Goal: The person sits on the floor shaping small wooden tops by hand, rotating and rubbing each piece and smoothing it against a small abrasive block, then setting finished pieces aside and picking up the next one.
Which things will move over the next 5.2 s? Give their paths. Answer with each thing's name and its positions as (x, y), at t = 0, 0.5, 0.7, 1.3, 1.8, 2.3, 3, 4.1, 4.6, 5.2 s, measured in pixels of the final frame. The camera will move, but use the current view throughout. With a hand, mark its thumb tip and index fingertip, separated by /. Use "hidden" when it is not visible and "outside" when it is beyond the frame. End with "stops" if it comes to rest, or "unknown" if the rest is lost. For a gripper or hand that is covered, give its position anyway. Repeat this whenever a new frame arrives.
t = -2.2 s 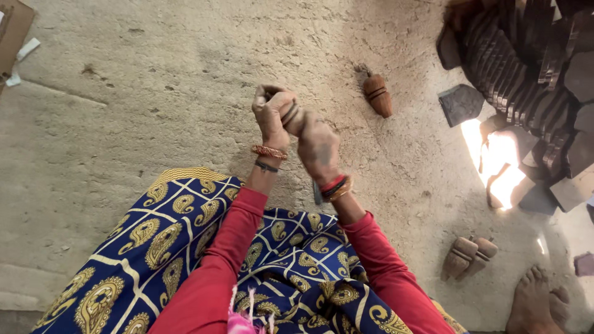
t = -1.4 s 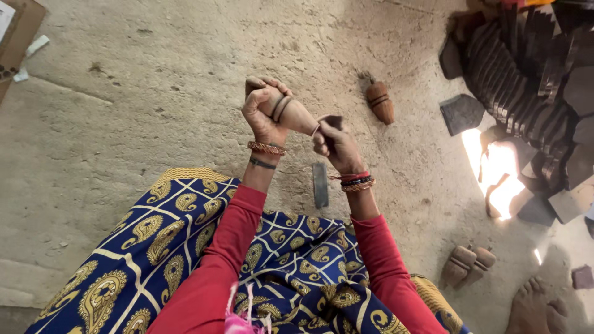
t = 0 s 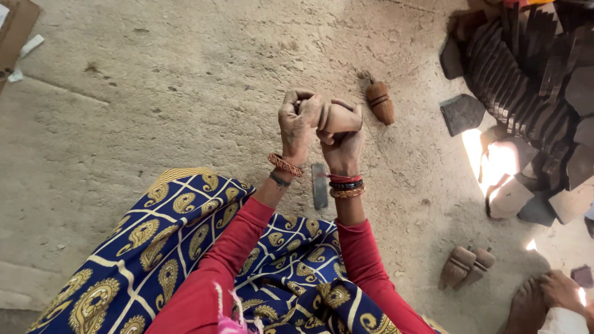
pale wooden top: (332, 117) (324, 113) (315, 112) (301, 132) (299, 135) (301, 130) (301, 130) (304, 148) (305, 155) (308, 158)
dark maroon sandpaper square: (340, 136) (352, 124) (357, 119) (315, 135) (312, 126) (314, 127) (317, 132) (314, 132) (322, 155) (323, 163)
left hand: (315, 96)/(312, 96) (317, 104)/(308, 99) (309, 105)/(299, 101) (299, 124)/(293, 121) (305, 140)/(301, 127) (307, 130)/(300, 120) (308, 131)/(303, 120) (300, 151)/(303, 132) (310, 162)/(304, 147) (313, 172)/(309, 152)
right hand: (361, 105)/(335, 100) (372, 106)/(357, 101) (359, 112)/(362, 105) (314, 134)/(319, 129) (310, 125)/(311, 122) (315, 123)/(311, 119) (313, 126)/(316, 120) (312, 132)/(311, 122) (315, 147)/(316, 140) (317, 154)/(319, 152)

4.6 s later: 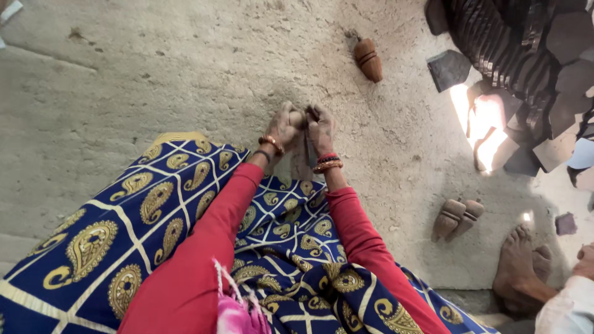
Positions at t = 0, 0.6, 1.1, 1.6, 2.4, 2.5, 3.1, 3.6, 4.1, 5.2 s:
pale wooden top: (297, 120) (301, 123) (302, 133) (308, 86) (297, 91) (298, 85) (299, 85) (314, 85) (314, 94) hidden
dark maroon sandpaper square: (313, 114) (315, 122) (323, 111) (351, 112) stops
left hand: (302, 126)/(296, 111) (305, 136)/(301, 117) (301, 144)/(298, 124) (309, 95)/(300, 75) (292, 63)/(298, 58) (303, 77)/(298, 65) (299, 73)/(298, 59) (318, 80)/(313, 43) (323, 76)/(319, 55) outside
right hand: (306, 109)/(307, 102) (309, 116)/(310, 114) (312, 111)/(314, 112) (333, 89)/(343, 65) (315, 83)/(293, 108) (314, 84)/(295, 100) (321, 88)/(315, 96) (321, 92)/(316, 92) (319, 91)/(317, 87) (318, 93)/(314, 98)

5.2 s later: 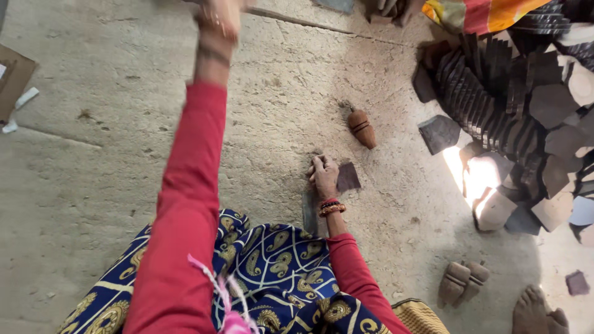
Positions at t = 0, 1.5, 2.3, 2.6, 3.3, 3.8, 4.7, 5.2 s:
reddish-brown wooden top: (361, 128) (327, 147) (291, 177) (287, 182) (287, 181) (294, 180) (300, 176) (299, 178)
pair of dusty wooden tops: (463, 282) (463, 282) (463, 282) (463, 282) (463, 286) (454, 257) (310, 124) hidden
left hand: outside (287, 158)/(296, 157) (294, 176)/(289, 156) (290, 177)/(286, 167) (290, 176)/(286, 166) (298, 172)/(293, 164) (308, 175)/(308, 166) (308, 178)/(309, 170)
right hand: (315, 155)/(311, 160) (317, 140)/(314, 141) (335, 180)/(355, 171) (344, 177)/(354, 171) (432, 263)/(478, 261) (435, 231)/(453, 234) (331, 112)/(308, 105) unknown

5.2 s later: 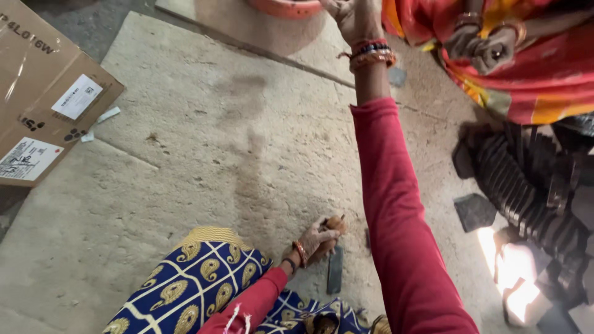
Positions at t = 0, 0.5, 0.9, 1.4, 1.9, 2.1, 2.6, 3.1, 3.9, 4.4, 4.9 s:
reddish-brown wooden top: (329, 233) (329, 230) (320, 227) (326, 220) (343, 225) (351, 226) (351, 239) (369, 227) (347, 230) (342, 219) (345, 228)
dark maroon sandpaper square: (368, 239) (368, 239) (368, 239) (368, 239) (373, 239) (400, 239) (367, 265) (379, 255) (367, 247) (354, 240) (362, 240)
left hand: (337, 233)/(337, 224) (336, 227)/(336, 219) (324, 219)/(329, 211) (327, 219)/(333, 204) (343, 231)/(339, 218) (349, 230)/(348, 218) (361, 227)/(356, 222) (377, 204)/(373, 205) (349, 198)/(342, 206) (342, 184)/(338, 192) (347, 197)/(339, 205)

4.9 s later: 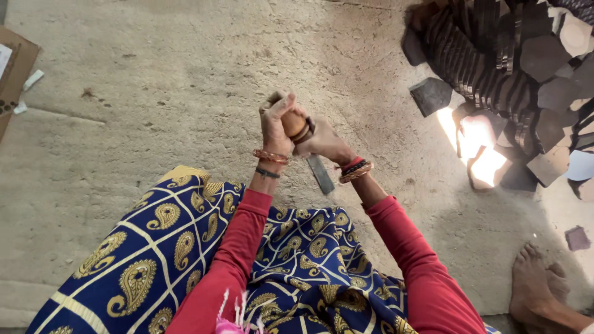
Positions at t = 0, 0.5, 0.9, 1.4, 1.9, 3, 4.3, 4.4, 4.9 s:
dark maroon sandpaper square: (310, 128) (297, 128) (312, 129) hidden hidden (310, 124) (307, 129) (311, 133) (295, 133)
left hand: (291, 95)/(286, 105) (289, 93)/(280, 97) (294, 112)/(287, 108) (284, 109)/(276, 109) (295, 114)/(291, 110) (275, 102)/(268, 100) (287, 115)/(282, 111) (288, 115)/(285, 112) (288, 108)/(279, 107)
right hand: (295, 150)/(293, 132) (292, 138)/(300, 119) (300, 154)/(296, 138) (284, 136)/(294, 127) (299, 157)/(291, 140) (284, 138)/(294, 121) (295, 154)/(291, 134) (301, 156)/(296, 144) (282, 136)/(293, 125)

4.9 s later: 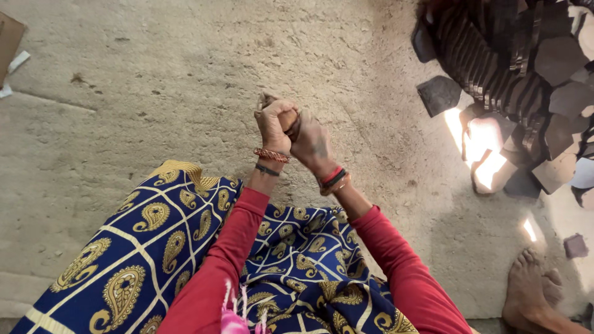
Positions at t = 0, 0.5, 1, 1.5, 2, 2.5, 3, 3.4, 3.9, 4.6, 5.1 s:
reddish-brown wooden top: (289, 121) (292, 118) (309, 104) (307, 109) (293, 127) (298, 125) (295, 125) (290, 122) (291, 124) (291, 122) (289, 128)
dark maroon sandpaper square: (295, 129) (306, 147) (335, 113) (324, 116) (299, 136) (309, 128) (305, 128) (294, 125) (303, 127) (301, 129) (297, 132)
left hand: (289, 102)/(280, 100) (282, 102)/(276, 96) (289, 102)/(287, 88) (321, 126)/(311, 98) (298, 121)/(301, 119) (276, 138)/(279, 127) (303, 127)/(299, 113) (292, 111)/(290, 116) (270, 140)/(267, 131) (291, 139)/(294, 117) (299, 118)/(290, 111)
right hand: (281, 132)/(293, 121) (303, 138)/(293, 142) (313, 110)/(315, 99) (333, 102)/(314, 92) (304, 124)/(296, 117) (299, 114)/(290, 117) (300, 109)/(295, 114) (299, 117)/(297, 110) (294, 109)/(285, 113) (299, 112)/(291, 109) (298, 114)/(292, 111)

